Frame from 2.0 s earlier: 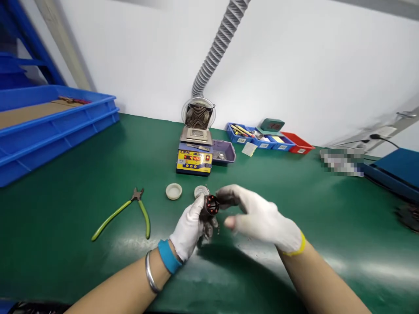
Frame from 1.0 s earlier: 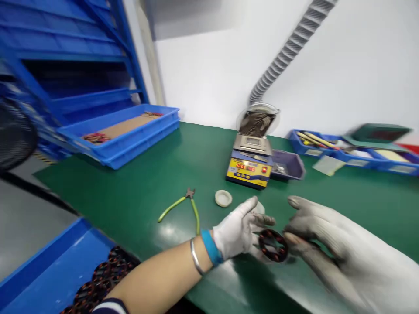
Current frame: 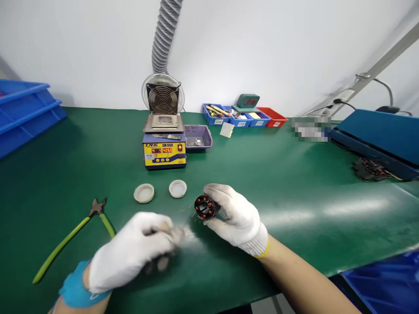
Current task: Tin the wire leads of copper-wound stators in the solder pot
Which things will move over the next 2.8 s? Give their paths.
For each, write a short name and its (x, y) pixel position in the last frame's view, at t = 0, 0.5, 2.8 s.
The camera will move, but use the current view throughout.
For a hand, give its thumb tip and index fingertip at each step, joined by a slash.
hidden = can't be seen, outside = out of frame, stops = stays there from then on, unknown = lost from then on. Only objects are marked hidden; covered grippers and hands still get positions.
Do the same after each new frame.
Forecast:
copper-wound black stator: (205, 207) (206, 201) (169, 92)
left hand: (184, 223)/(169, 238) (158, 200)/(154, 216) (202, 253)/(209, 250)
right hand: (207, 214)/(203, 193) (209, 208)/(204, 185) (161, 100)/(166, 96)

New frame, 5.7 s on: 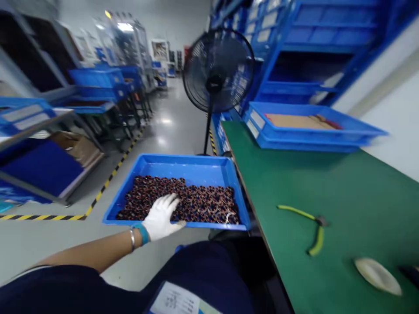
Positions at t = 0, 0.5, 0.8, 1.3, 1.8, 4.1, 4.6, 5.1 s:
blue tray of copper-wound stators: (178, 192) (182, 190) (182, 192) (177, 190) (193, 185) (144, 184) stops
left hand: (185, 222)/(181, 201) (180, 226)/(179, 207) (178, 225)/(178, 207) (179, 221)/(178, 205) (186, 217)/(192, 197) (116, 189)/(113, 188) (118, 190)/(114, 186) unknown

